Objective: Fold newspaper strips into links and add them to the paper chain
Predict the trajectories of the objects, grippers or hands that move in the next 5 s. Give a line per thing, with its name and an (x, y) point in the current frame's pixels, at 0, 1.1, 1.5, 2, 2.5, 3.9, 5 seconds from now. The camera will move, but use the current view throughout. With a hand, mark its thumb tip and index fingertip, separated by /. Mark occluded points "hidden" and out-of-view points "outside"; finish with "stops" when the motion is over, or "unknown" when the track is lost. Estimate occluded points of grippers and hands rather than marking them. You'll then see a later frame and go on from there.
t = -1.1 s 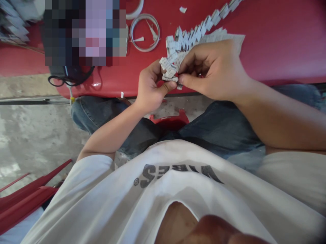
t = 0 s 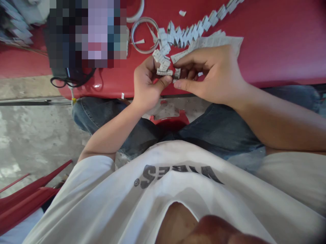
zigzag newspaper chain: (197, 30) (197, 25) (196, 27) (205, 23) (203, 27) (202, 19) (200, 26)
small folded newspaper link: (177, 74) (174, 69) (174, 72) (174, 75) (173, 76) (168, 73) hidden
left hand: (172, 79)/(163, 73) (174, 70)/(165, 68) (177, 72)/(165, 72) (178, 72)/(162, 75) (177, 75)/(165, 77) (161, 53)/(161, 64) (147, 64)/(145, 60)
right hand: (173, 84)/(173, 71) (177, 79)/(174, 81) (181, 76)/(176, 80) (181, 78)/(176, 85) (175, 78)/(178, 86) (172, 73)/(170, 83) (177, 64)/(182, 67)

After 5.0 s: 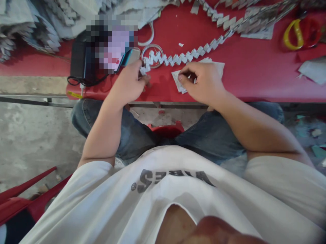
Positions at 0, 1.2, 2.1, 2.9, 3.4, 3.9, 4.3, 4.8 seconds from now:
zigzag newspaper chain: (193, 54) (180, 50) (201, 48) stops
newspaper strip: (210, 66) (210, 66) hidden (177, 79) (175, 94) (175, 92) (176, 92) (175, 99)
left hand: (152, 76)/(152, 73) (146, 71)/(146, 65) (171, 82)/(165, 65) (152, 72)/(157, 79) (177, 92)/(174, 97) (173, 87)/(172, 97) (173, 85)/(175, 95) (173, 83)/(173, 91)
right hand: (176, 77)/(180, 80) (191, 48)/(178, 30) unknown

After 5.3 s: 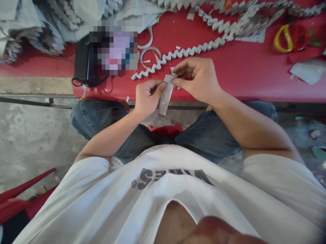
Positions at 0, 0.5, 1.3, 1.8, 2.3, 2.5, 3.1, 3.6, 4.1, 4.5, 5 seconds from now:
newspaper strip: (167, 94) (172, 88) (172, 79) (173, 77) (173, 88) (176, 87) (173, 90) (173, 88) (171, 85) (171, 81) (172, 78)
left hand: (166, 81)/(168, 87) (170, 91)/(168, 93) (156, 74)/(151, 78) (161, 83)/(159, 84) (172, 90)/(169, 94) (171, 92)/(170, 94) (174, 91)/(171, 94) (173, 89)/(169, 94) (168, 81)/(171, 87) (168, 79)/(168, 90) (171, 83)/(171, 87)
right hand: (166, 82)/(173, 75) (171, 72)/(178, 74) (173, 80)/(182, 74) (181, 73)/(182, 72) (182, 82)/(178, 87) (180, 85)/(173, 82) (171, 88)/(173, 90) (173, 87)/(175, 85) (170, 78)/(174, 80) (168, 75)/(174, 70) (169, 71)/(175, 76)

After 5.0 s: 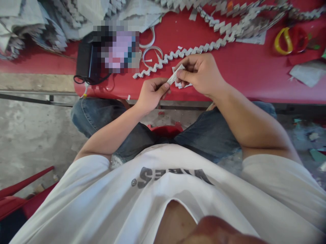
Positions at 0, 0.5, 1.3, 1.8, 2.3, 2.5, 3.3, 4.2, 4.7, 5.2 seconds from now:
newspaper strip: (174, 77) (174, 78) (183, 64) (184, 68) (182, 79) (175, 81) (172, 87) (170, 84) stops
left hand: (172, 82)/(173, 87) (172, 83)/(170, 89) (172, 80)/(168, 89) (173, 87)/(171, 92) (173, 89)/(166, 93) (170, 83)/(163, 87) (166, 90)/(166, 91) (167, 86)/(167, 86) (170, 83)/(169, 86) (171, 84)/(170, 87)
right hand: (171, 70)/(177, 75) (171, 71)/(179, 79) (163, 75)/(170, 84) (184, 51)/(185, 68) (186, 60)/(189, 58) (175, 81)/(182, 78) (173, 90)/(174, 92) (170, 86)/(169, 82) (169, 80)/(171, 83) (170, 81)/(169, 84)

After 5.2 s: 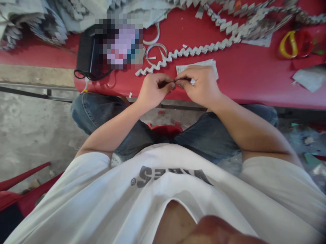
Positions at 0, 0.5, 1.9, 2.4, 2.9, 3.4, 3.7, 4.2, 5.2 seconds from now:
newspaper strip: (175, 81) (176, 81) (182, 60) (182, 72) (184, 69) (182, 68) (175, 75) (175, 88) (174, 96)
left hand: (175, 83)/(173, 86) (173, 82)/(173, 85) (168, 81)/(164, 83) (168, 87)/(167, 87) (171, 88)/(168, 85) (167, 75)/(166, 73) (161, 66)/(167, 70) (163, 70)/(168, 84) (173, 99)/(167, 94)
right hand: (174, 80)/(173, 83) (175, 77)/(176, 79) (171, 75)/(178, 80) (188, 54)/(191, 70) (196, 47)/(194, 53) (187, 63)/(189, 65) (172, 78)/(180, 78) (175, 88)/(181, 87) (175, 96)/(178, 97)

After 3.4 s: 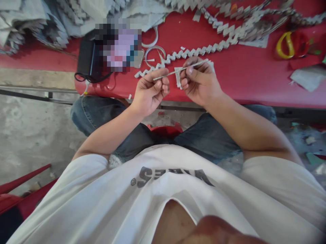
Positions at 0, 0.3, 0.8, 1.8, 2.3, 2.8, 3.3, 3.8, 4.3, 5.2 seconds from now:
newspaper strip: (179, 70) (173, 77) (173, 89) (172, 97) (172, 96) (172, 94) (174, 93) (174, 92) (171, 86) (174, 87)
left hand: (165, 76)/(164, 75) (159, 68)/(165, 72) (161, 71)/(166, 85) (171, 100)/(165, 95) (171, 97)/(167, 96) (172, 95)/(167, 95) (168, 93)/(171, 93) (170, 92)/(168, 95) (166, 89)/(165, 91) (167, 89)/(168, 91)
right hand: (184, 65)/(186, 67) (169, 79)/(178, 79) (173, 89)/(178, 88) (173, 97)/(177, 98) (172, 103)/(179, 100) (175, 99)/(177, 99) (175, 99)/(172, 91) (173, 97)/(173, 95) (171, 81)/(178, 88) (170, 91)/(169, 88)

